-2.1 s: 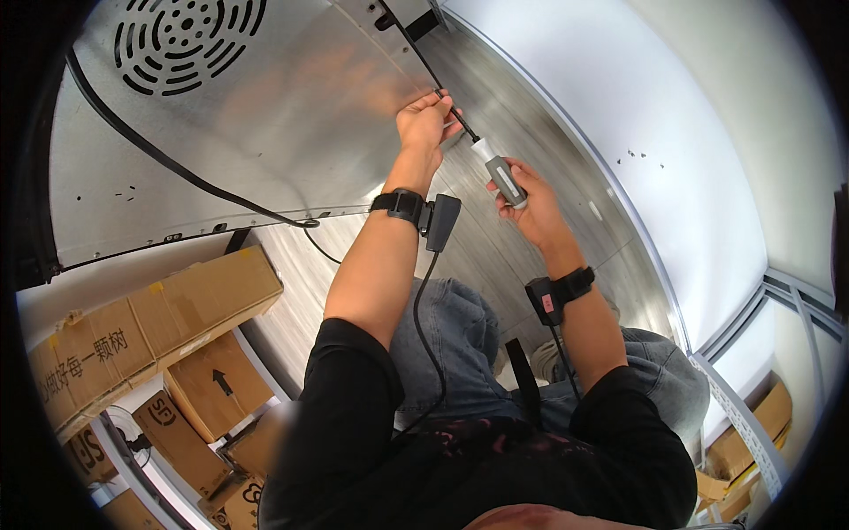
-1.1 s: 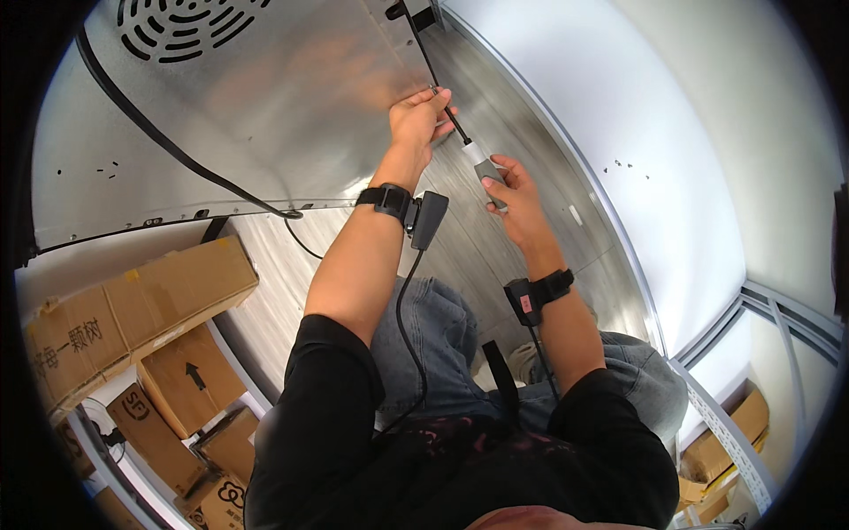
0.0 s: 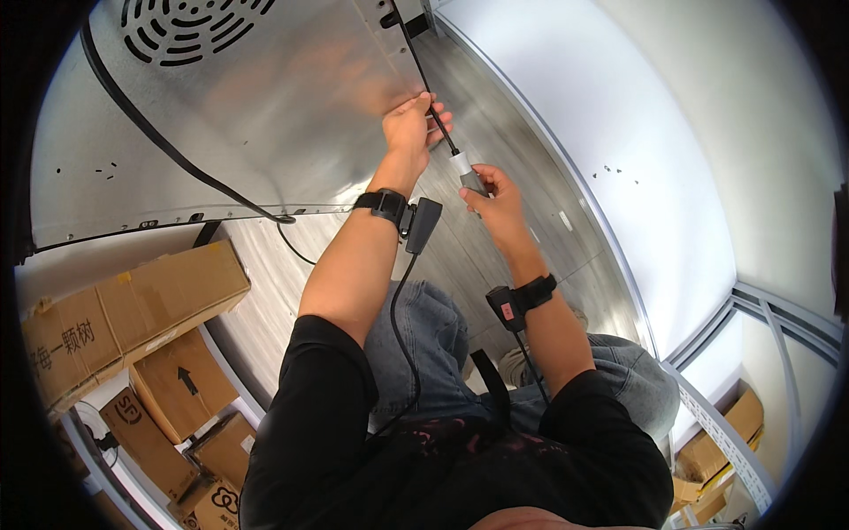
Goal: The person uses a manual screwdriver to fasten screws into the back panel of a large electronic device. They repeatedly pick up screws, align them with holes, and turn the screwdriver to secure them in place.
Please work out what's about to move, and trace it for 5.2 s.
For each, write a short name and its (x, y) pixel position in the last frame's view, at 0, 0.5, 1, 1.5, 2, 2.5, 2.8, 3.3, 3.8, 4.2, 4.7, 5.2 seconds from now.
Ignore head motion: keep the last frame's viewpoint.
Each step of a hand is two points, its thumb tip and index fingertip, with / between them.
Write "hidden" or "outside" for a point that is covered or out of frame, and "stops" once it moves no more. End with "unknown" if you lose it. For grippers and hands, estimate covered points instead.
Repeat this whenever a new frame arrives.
screwdriver with gray and white handle: (459, 163) (525, 194) (580, 251) (536, 193) (467, 170) stops
small dark screw: (427, 97) (497, 119) (556, 145) (602, 169) stops
left hand: (426, 94)/(436, 99) (513, 120)/(516, 123) (586, 166)/(590, 160) (521, 139)/(529, 142) (438, 125)/(447, 121) (436, 123)/(443, 119) (435, 123)/(442, 119) (442, 123)/(443, 121) stops
right hand: (462, 192)/(470, 171) (522, 219)/(530, 204) (569, 267)/(577, 260) (533, 214)/(538, 203) (484, 193)/(483, 186) (493, 188)/(485, 188) (494, 188)/(484, 190) (481, 188)/(483, 182) (474, 193)/(480, 184) stops

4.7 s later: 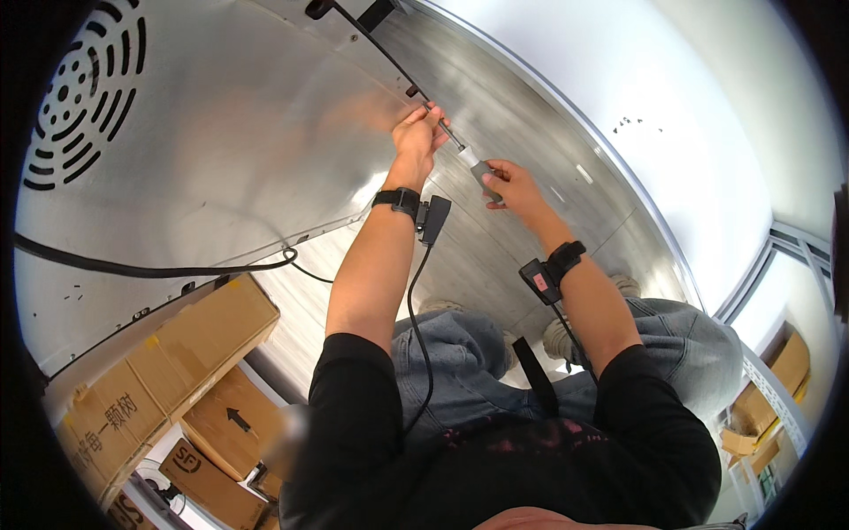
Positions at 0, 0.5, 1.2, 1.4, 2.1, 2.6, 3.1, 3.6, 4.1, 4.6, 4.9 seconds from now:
screwdriver with gray and white handle: (468, 156) (474, 152) (475, 152) (470, 154) (470, 154) (476, 157) (548, 161) (595, 209) (576, 191) (487, 166) (476, 166)
small dark screw: (426, 106) (425, 106) (427, 105) (426, 106) (427, 106) (433, 112) (537, 101) (577, 111) (612, 121) stops
left hand: (439, 110)/(437, 106) (440, 108)/(438, 105) (438, 108)/(437, 105) (436, 108)/(435, 106) (429, 104)/(432, 106) (427, 106)/(434, 107) (519, 90)/(527, 94) (603, 118)/(606, 115) (566, 107)/(569, 100) (449, 125)/(459, 124) (440, 128)/(443, 126)
right hand: (482, 177)/(484, 165) (486, 174)/(489, 164) (485, 171)/(485, 163) (483, 170)/(480, 168) (476, 177)/(478, 167) (478, 180)/(486, 163) (541, 183)/(549, 173) (585, 224)/(593, 218) (567, 209)/(574, 201) (495, 187)/(504, 177) (496, 184)/(498, 181)

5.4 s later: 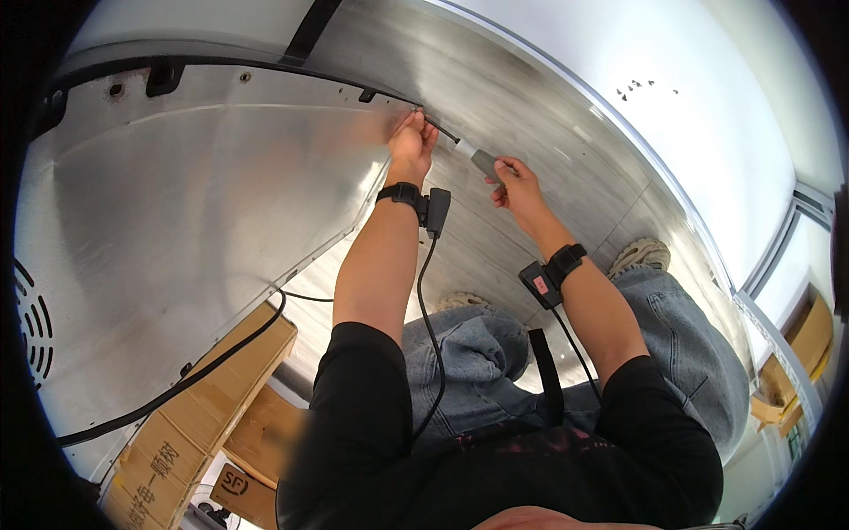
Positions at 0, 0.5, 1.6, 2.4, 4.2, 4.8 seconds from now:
right hand: (498, 162)/(494, 162) (502, 161)/(492, 166) (479, 170)/(485, 161) (476, 182)/(483, 156) stops

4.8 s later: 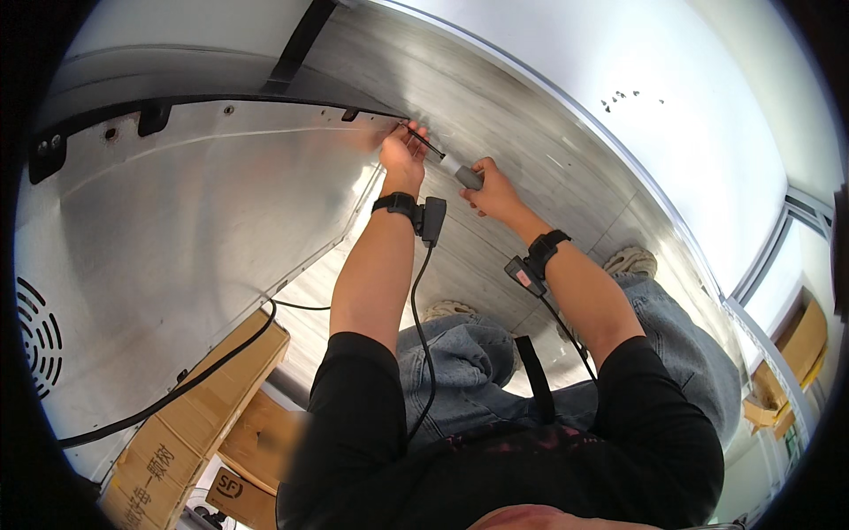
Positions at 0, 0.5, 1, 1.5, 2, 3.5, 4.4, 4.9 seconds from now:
screwdriver with gray and white handle: (450, 163) (452, 161) (502, 156) (567, 188) (553, 193) (441, 184) (437, 187) (434, 190)
small dark screw: (402, 123) (402, 123) (464, 101) (529, 93) (596, 90) stops
left hand: (401, 127)/(407, 122) (399, 125)/(408, 121) (459, 93)/(463, 94) (580, 74)/(579, 74) (579, 90)/(583, 78) (400, 160)/(398, 156) stops
right hand: (461, 189)/(471, 172) (466, 192)/(476, 169) (505, 190)/(512, 173) (559, 218)/(564, 204) (546, 223)/(552, 209) (468, 198)/(467, 201) (454, 203)/(462, 192) (451, 218)/(459, 192)

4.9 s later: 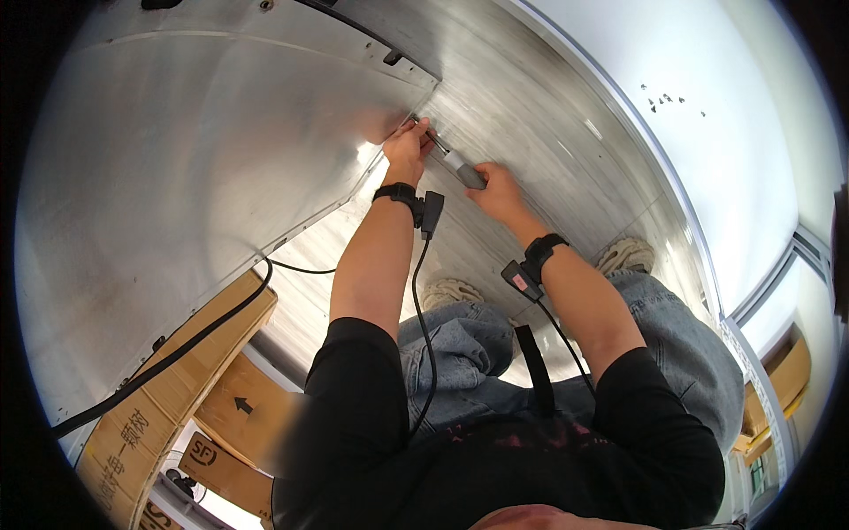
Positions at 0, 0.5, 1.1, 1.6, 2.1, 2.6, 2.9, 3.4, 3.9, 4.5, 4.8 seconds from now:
screwdriver with gray and white handle: (452, 160) (453, 159) (456, 156) (454, 157) (456, 157) (457, 158) (457, 161) (462, 163) (591, 144) (609, 184) (649, 176)
left hand: (423, 124)/(419, 122) (424, 121)/(419, 120) (425, 121)/(419, 120) (424, 120)/(421, 119) (426, 122)/(422, 120) (422, 120)/(421, 118) (419, 119)/(421, 118) (420, 118)/(427, 119) (573, 50)/(573, 54) (624, 80)/(629, 69) (612, 74)/(612, 63)
right hand: (468, 192)/(479, 166) (466, 191)/(473, 168) (470, 182)/(478, 155) (468, 187)/(478, 157) (465, 186)/(477, 157) (466, 186)/(477, 166) (471, 182)/(476, 168) (474, 187)/(478, 173) (600, 175)/(596, 160) (616, 217)/(613, 194) (652, 226)/(650, 195)

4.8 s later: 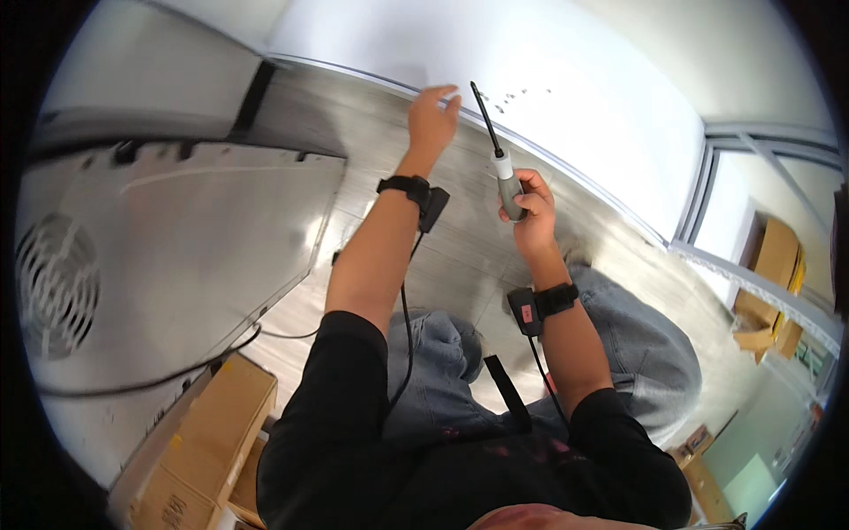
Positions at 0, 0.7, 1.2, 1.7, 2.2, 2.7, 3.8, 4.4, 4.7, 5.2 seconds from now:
screwdriver with gray and white handle: (503, 164) (268, 362) (202, 471) (201, 479) (200, 501) (201, 495) (208, 469) (213, 459) (212, 467) (210, 465)
small dark screw: hidden hidden hidden (115, 425) (117, 450) (116, 441) (115, 419) (114, 408) (113, 417) (115, 418)
left hand: (459, 103)/(457, 94) (177, 380)/(169, 336) (133, 440)/(125, 408) (126, 435)/(116, 408) (124, 442)/(123, 418) (126, 443)/(125, 420) (125, 435)/(115, 393) (129, 425)/(119, 390) (129, 431)/(119, 397) (113, 428)/(116, 399)
right hand: (521, 200)/(511, 178) (348, 342)/(303, 315) (260, 500)/(251, 488) (259, 516)/(256, 502) outside outside (262, 491)/(243, 488) (262, 473)/(238, 471) (265, 494)/(235, 464) (263, 464)/(233, 481)

